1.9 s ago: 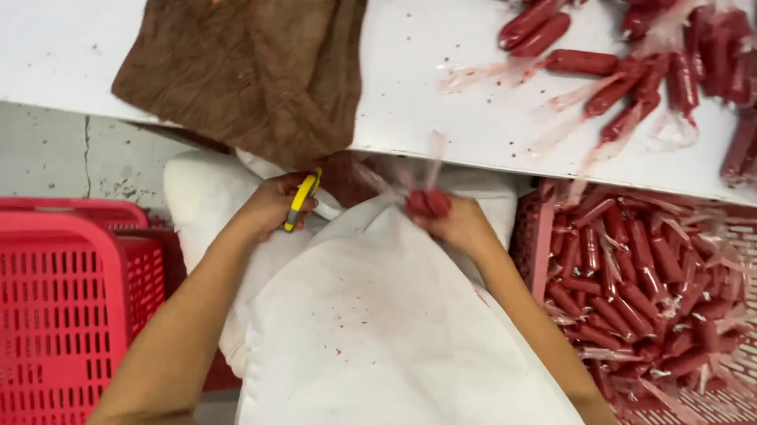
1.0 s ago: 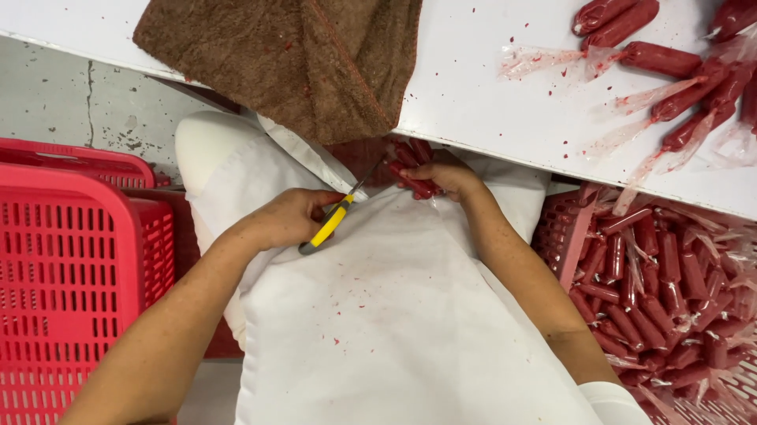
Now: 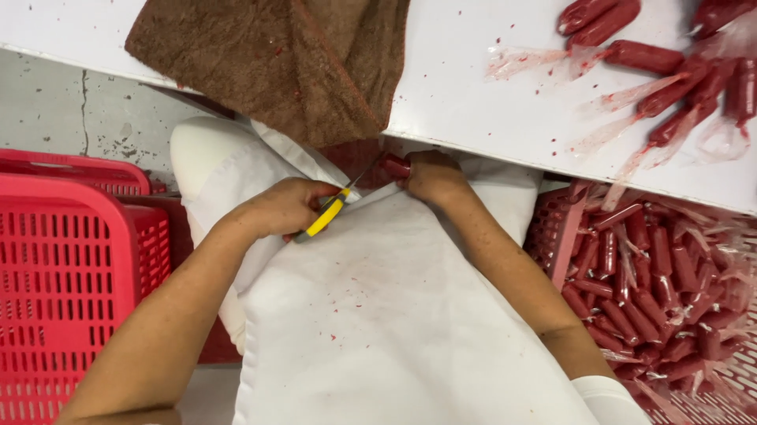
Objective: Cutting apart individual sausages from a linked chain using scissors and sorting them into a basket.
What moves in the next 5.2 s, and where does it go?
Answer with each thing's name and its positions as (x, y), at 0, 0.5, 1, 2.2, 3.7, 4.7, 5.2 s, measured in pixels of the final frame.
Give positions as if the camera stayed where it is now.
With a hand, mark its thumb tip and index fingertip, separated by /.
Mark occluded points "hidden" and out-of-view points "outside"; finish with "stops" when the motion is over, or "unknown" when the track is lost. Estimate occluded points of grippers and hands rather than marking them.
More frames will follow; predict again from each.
yellow-handled scissors: (337, 201) (343, 180) (333, 172) (340, 172) (345, 175) (348, 172) (300, 203)
bunch of red sausages: (396, 166) (527, 120) hidden hidden hidden hidden hidden
bunch of red sausages: (677, 91) (677, 91) (677, 91) (689, 88) (698, 83) (662, 91) (445, 200)
left hand: (327, 226)/(342, 198) (339, 188)/(348, 175) (337, 182)/(343, 184) (352, 177)/(352, 165) (346, 181)/(354, 164) (364, 161)/(355, 152) (293, 234)/(309, 199)
right hand: (398, 182)/(406, 174) (564, 134)/(504, 78) outside (715, 106)/(717, 65) (683, 105)/(738, 61) (659, 118)/(674, 62) (437, 209)/(435, 189)

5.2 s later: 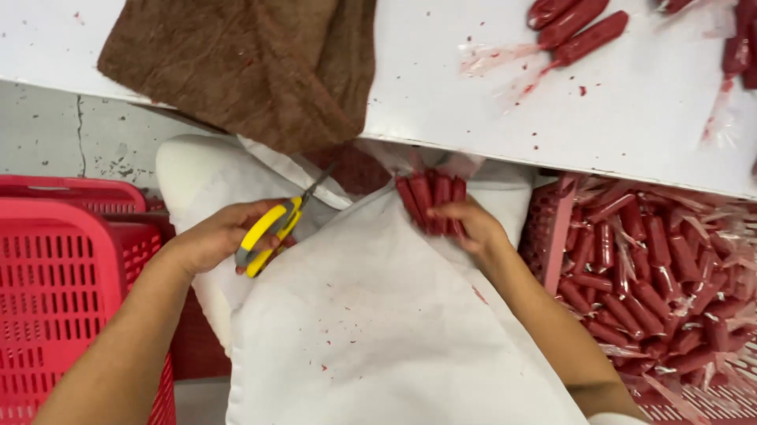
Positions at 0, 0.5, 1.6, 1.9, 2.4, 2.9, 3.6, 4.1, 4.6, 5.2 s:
yellow-handled scissors: (287, 213) (313, 215) (315, 214) (311, 218) (302, 215) (305, 220) (300, 222) (331, 181) (336, 186) (324, 188)
bunch of red sausages: (433, 202) (398, 184) (394, 184) (390, 185) (386, 182) (376, 180) (361, 187) (459, 183) outside hidden
bunch of red sausages: (742, 50) (742, 50) (742, 50) (742, 50) (742, 50) (742, 50) (742, 50) (742, 50) (742, 50) (726, 38)
left hand: (280, 244)/(297, 209) (299, 244)/(319, 210) (302, 241)/(320, 206) (295, 249)/(315, 212) (292, 250)/(309, 210) (292, 249)/(311, 210) (286, 253)/(308, 217) (337, 190)/(337, 177) (329, 191)/(330, 170) (323, 183)/(335, 170)
right hand: (425, 211)/(423, 192) (392, 200)/(392, 181) (388, 206)/(395, 190) (384, 208)/(390, 190) (384, 206)/(388, 191) (381, 209)/(382, 192) (378, 209)/(371, 194) (476, 207)/(462, 142) outside outside

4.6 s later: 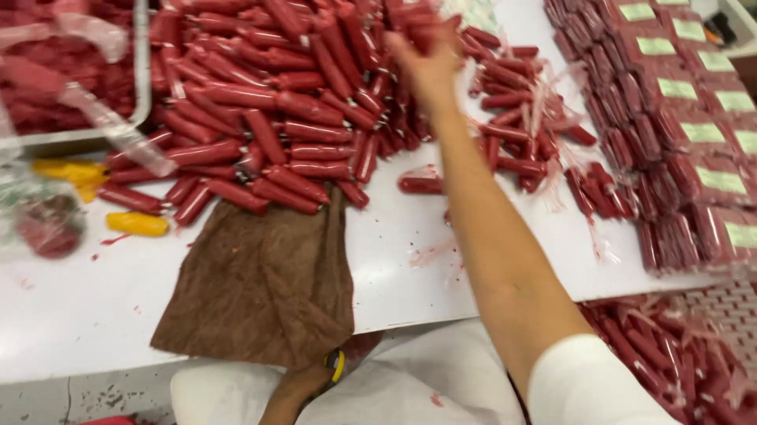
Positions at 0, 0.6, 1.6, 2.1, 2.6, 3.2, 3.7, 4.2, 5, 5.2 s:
yellow-handled scissors: (337, 365) (325, 369) (334, 368) (338, 365) (339, 367) (340, 364) (340, 366) (317, 354) (328, 404) (322, 412)
bunch of red sausages: (597, 191) (598, 188) (589, 260) (592, 207) (585, 199) (610, 229) (563, 248) (534, 359) (388, 346) (387, 344)
left hand: (332, 373)/(328, 350) (323, 364)/(332, 347) (338, 357)/(340, 351) (335, 361)/(341, 354) (340, 361)/(344, 352) (338, 364)/(342, 360) (343, 374)/(336, 356) (326, 357)/(322, 348) outside/(330, 396) outside/(322, 404)
right hand: (391, 35)/(409, 26) (598, 188)/(616, 173) (596, 263)/(581, 245) (604, 228)/(609, 210) (562, 205)/(576, 196) (587, 231)/(601, 219) (556, 261)/(553, 231) (499, 392)/(494, 353) (379, 354)/(377, 348) (383, 355)/(380, 344)

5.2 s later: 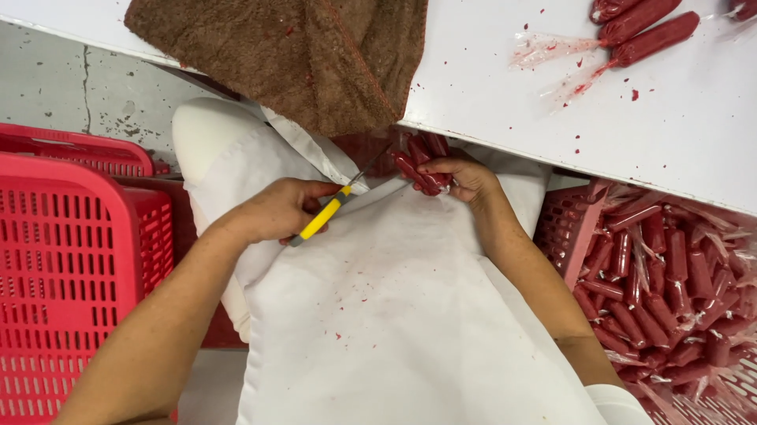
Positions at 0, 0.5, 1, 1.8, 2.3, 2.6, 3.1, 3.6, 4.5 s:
yellow-handled scissors: (338, 198) (349, 195) (344, 189) (357, 187) (344, 183) (340, 157) (368, 148) (374, 138) (364, 158)
bunch of red sausages: (423, 163) (409, 156) (409, 160) (417, 152) (417, 159) (418, 158) (408, 170) (634, 93) hidden
left hand: (325, 228)/(339, 193) (334, 226)/(353, 185) (335, 220)/(349, 183) (356, 200)/(361, 191) (352, 205)/(358, 171) (357, 165)/(343, 141) (386, 162)/(378, 156) (382, 151)/(385, 150) (371, 151)/(362, 154)
right hand: (416, 172)/(413, 162) (403, 186)/(412, 162) (417, 171)/(413, 158) (407, 175)/(414, 145) (410, 176)/(413, 146) (419, 176)/(416, 152) (414, 195)/(406, 165) (624, 126)/(701, 56) (703, 44)/(684, 4)

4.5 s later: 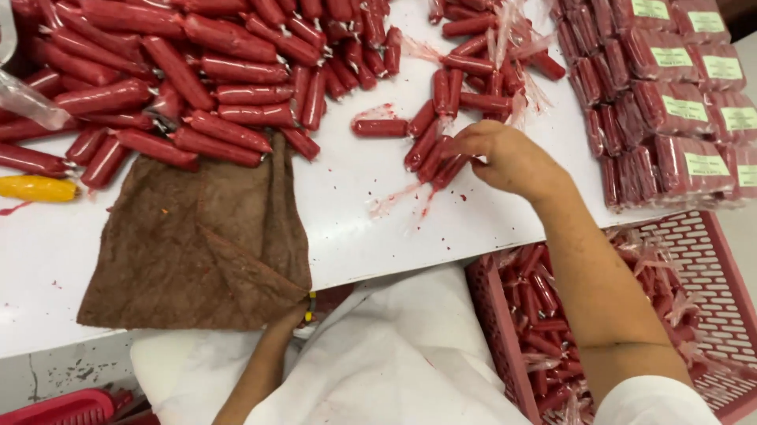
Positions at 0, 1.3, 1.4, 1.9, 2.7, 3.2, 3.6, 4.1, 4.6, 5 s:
yellow-handled scissors: (310, 306) (310, 298) (309, 301) (304, 298) (311, 355) (312, 301) (270, 229) (263, 242) stops
bunch of red sausages: (438, 159) (455, 163) (445, 155) (426, 143) (442, 235) (485, 160) (492, 164) stops
single red sausage: hidden hidden hidden hidden (425, 250) (427, 181) (404, 174) (408, 229) (407, 266) (377, 337)
left hand: (313, 298)/(308, 302) (316, 306)/(311, 290) (318, 311)/(312, 292) (312, 313)/(306, 292) (296, 400)/(311, 348) (287, 359)/(315, 303) (273, 286)/(267, 247) (368, 284)/(398, 291) (392, 290)/(384, 293) (388, 293)/(394, 287)
right hand: (471, 166)/(445, 152) (468, 191)/(472, 162) (454, 184)/(459, 156) (435, 172)/(440, 147) (432, 259)/(429, 230) (471, 184)/(499, 124) (400, 166)/(406, 163) (382, 278)/(380, 274) (427, 289)/(416, 294) (409, 303)/(410, 293)

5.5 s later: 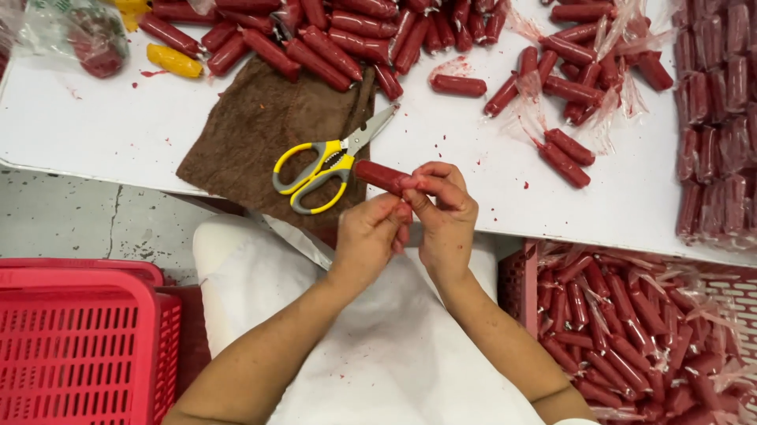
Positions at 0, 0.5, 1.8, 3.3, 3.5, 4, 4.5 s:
single red sausage: (383, 178) (396, 183) (269, 118) (273, 116) (272, 114) (268, 110) (270, 127)
left hand: (411, 205)/(408, 225) (392, 182)/(391, 189) (280, 124)/(267, 113) (267, 97)/(264, 87) (269, 96)/(256, 89) (254, 112)/(250, 108) (252, 100)/(252, 84)
right hand: (402, 186)/(405, 179) (395, 192)/(404, 178) (270, 130)/(271, 119) (274, 108)/(279, 97) (268, 103)/(277, 96) (276, 98)/(273, 92) (276, 97)/(283, 91)

